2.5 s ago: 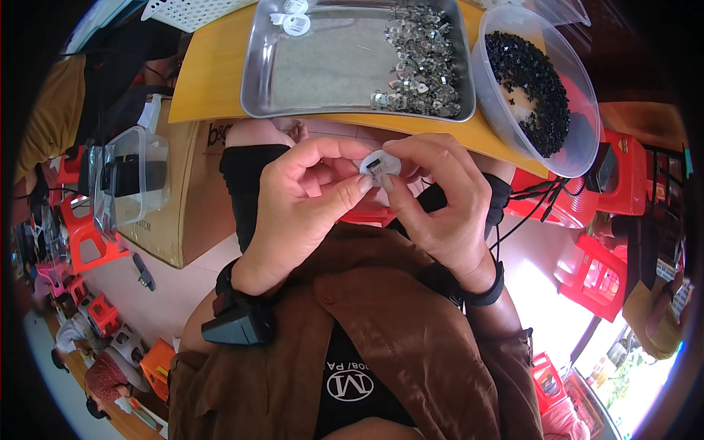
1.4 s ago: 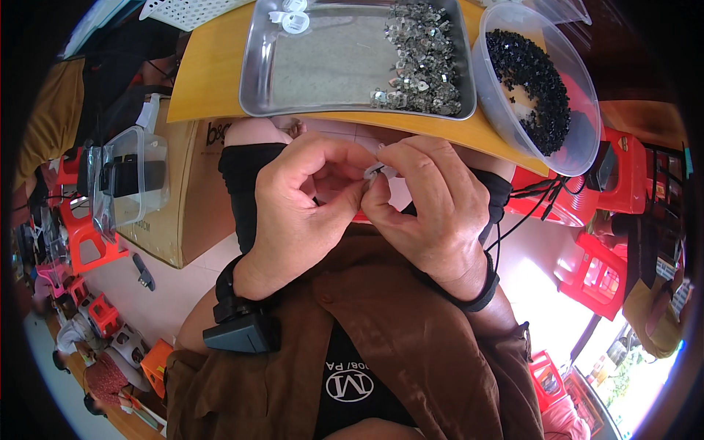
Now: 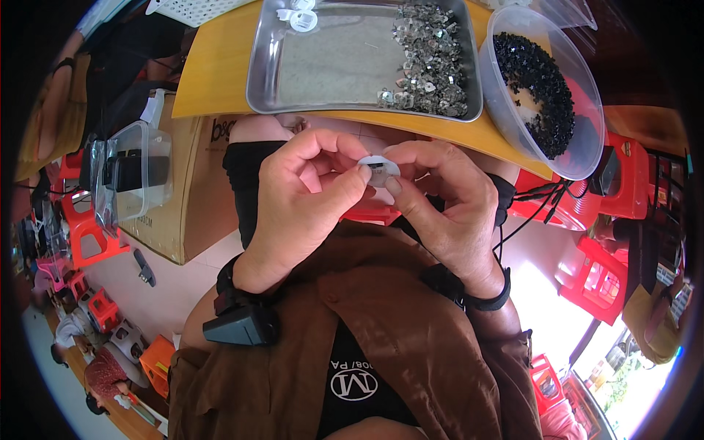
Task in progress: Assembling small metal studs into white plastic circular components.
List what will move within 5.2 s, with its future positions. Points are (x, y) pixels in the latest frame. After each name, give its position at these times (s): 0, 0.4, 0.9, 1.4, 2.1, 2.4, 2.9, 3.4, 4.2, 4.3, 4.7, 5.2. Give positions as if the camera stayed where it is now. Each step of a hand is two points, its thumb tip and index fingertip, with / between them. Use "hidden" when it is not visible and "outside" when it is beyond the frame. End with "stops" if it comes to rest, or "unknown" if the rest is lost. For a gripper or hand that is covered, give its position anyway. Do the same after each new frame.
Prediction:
white round plastic component with black insert: (378, 169) (383, 166) (364, 158) (375, 168) (372, 161) (374, 162) (361, 175) (349, 228) (349, 219) (348, 217) outside outside
left hand: (364, 172)/(362, 151) (369, 177)/(360, 156) (359, 172)/(353, 145) (371, 173)/(368, 150) (359, 168)/(362, 140) (370, 171)/(374, 147) (354, 180)/(351, 164) outside/(116, 435) (141, 314)/(141, 308) (152, 279)/(148, 264) (240, 148)/(231, 136) (266, 151)/(252, 132)
right hand: (391, 181)/(391, 150) (385, 173)/(401, 154) (373, 170)/(387, 151) (385, 176)/(403, 163) (378, 179)/(392, 157) (384, 173)/(397, 159) (367, 189)/(376, 172) (371, 224)/(367, 214) (372, 219)/(365, 207) (373, 217)/(365, 205) (557, 16)/outside outside

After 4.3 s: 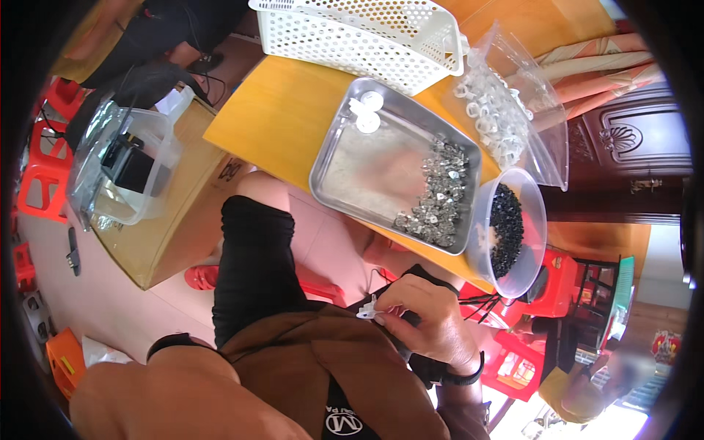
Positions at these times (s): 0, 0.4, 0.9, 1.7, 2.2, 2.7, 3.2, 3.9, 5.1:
white round plastic component with black insert: (367, 311) (544, 195) (463, 63) (367, 27) (370, 13) (434, 40) (470, 188) (378, 254) (389, 279)
left hand: (282, 357)/(291, 346) (264, 211)/(261, 196) (272, 216)/(267, 193) (267, 235)/(254, 220) (265, 230)/(256, 217) (264, 219)/(259, 213) (257, 213)/(254, 208) (374, 290)/(383, 232) (377, 299)/(389, 240)
right hand: (385, 315)/(386, 307) (544, 208)/(549, 196) (461, 82)/(460, 57) (385, 53)/(369, 34) (388, 43)/(372, 22) (474, 61)/(441, 30) (479, 198)/(481, 151) (385, 273)/(392, 239) (379, 294)/(413, 265)

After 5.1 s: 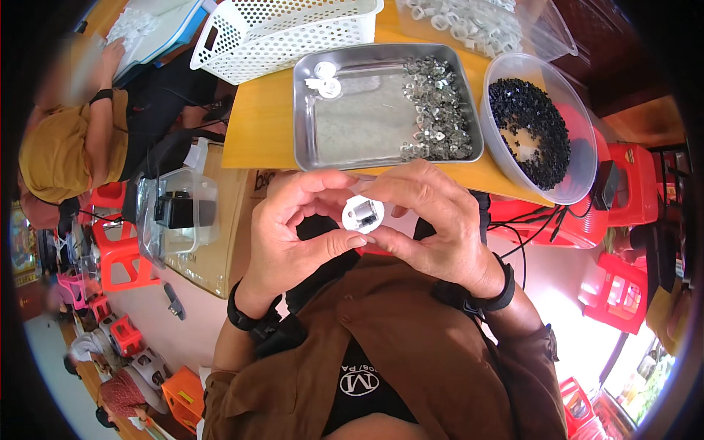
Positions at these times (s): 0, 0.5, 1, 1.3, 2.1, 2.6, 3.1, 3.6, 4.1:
white round plastic component with black insert: (363, 213) (361, 214) (364, 213) (365, 217) (369, 213) (367, 213) (364, 212) (480, 110) hidden
left hand: (363, 238)/(348, 176) (363, 241)/(349, 179) (359, 234)/(349, 180) (360, 236)/(352, 186) (345, 220)/(344, 182) (346, 219)/(344, 183) (337, 209)/(332, 179) (287, 208)/(287, 198) (279, 206)/(279, 198)
right hand: (369, 232)/(369, 190) (366, 236)/(363, 189) (368, 236)/(366, 190) (366, 239)/(362, 197) (372, 233)/(368, 192) (369, 233)/(365, 189) (366, 232)/(362, 185) (491, 129)/(485, 90) (402, 61)/(381, 34)

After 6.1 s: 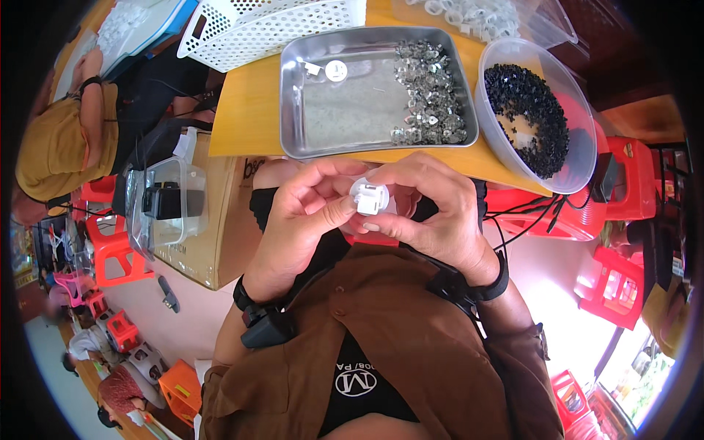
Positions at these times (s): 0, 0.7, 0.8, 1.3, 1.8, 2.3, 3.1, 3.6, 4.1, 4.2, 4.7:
white round slotted plastic component: (371, 198) (367, 198) (365, 201) (369, 196) (371, 202) (368, 207) (350, 195) (346, 190) (348, 190) (348, 189) (342, 187)
left hand: (356, 196)/(362, 165) (343, 187)/(372, 181) (333, 183)/(365, 177) (348, 202)/(371, 179) (353, 212)/(368, 184) (347, 213)/(367, 190) (326, 195)/(351, 180) (321, 191)/(342, 176) (324, 190)/(344, 175) (324, 190)/(345, 174) (320, 188)/(339, 171)
right hand: (373, 221)/(374, 180) (365, 218)/(367, 173) (368, 219)/(360, 177) (368, 218)/(377, 171) (374, 227)/(372, 174) (372, 230)/(370, 182) (449, 111)/(448, 117) (431, 113)/(422, 104) (422, 111)/(402, 100) (417, 101)/(398, 88) (428, 103)/(428, 104)

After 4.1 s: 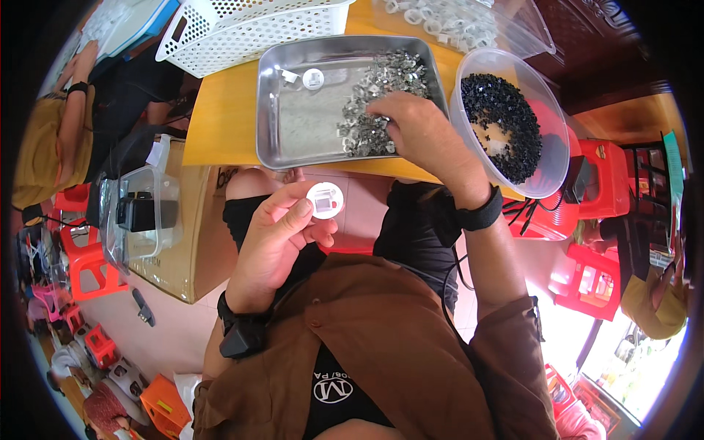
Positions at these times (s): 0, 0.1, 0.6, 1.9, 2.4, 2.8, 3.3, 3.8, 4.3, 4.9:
white round slotted plastic component: (324, 200) (324, 199) (318, 197) (319, 192) (331, 193) (338, 197) (348, 202) (349, 200) (352, 209) (352, 213)
small metal stud: hidden hidden hidden (384, 114) (362, 177) (365, 189) (371, 201) (358, 203) (346, 204) (362, 195)
left hand: (301, 201)/(321, 185) (301, 201)/(322, 184) (297, 199)/(316, 182) (293, 192)/(316, 175) (302, 185)/(329, 170) (312, 190)/(335, 171) (332, 207)/(344, 180) (337, 208)/(351, 180) (335, 205)/(354, 178) (343, 214)/(356, 191)
right hand: (397, 120)/(378, 109) (393, 111)/(375, 98) (403, 112)/(403, 113) (389, 114)/(391, 107) (373, 178)/(363, 161) (377, 199)/(367, 174) (377, 212)/(367, 190) (368, 216)/(352, 204) (363, 214)/(350, 194) (379, 188)/(372, 177)

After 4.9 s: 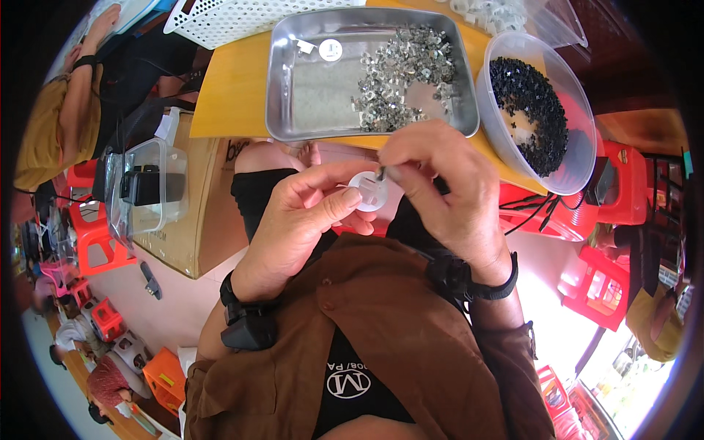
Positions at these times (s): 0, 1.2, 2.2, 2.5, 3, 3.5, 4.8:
white round slotted plastic component: (367, 191) (316, 247) (295, 235) (306, 225) (316, 188) (353, 192) (376, 203)
small metal stud: hidden hidden hidden hidden (377, 98) (367, 194) (378, 201)
left hand: (358, 192)/(373, 167) (309, 260)/(326, 231) (291, 248)/(304, 220) (300, 238)/(316, 206) (310, 205)/(312, 171) (344, 213)/(344, 170) (373, 218)/(379, 176)
right hand: (399, 166)/(393, 153) (203, 120)/(200, 115) (377, 78)/(370, 75) (378, 93)/(372, 89) (387, 105)/(383, 95) (380, 190)/(374, 177) (394, 204)/(399, 191)

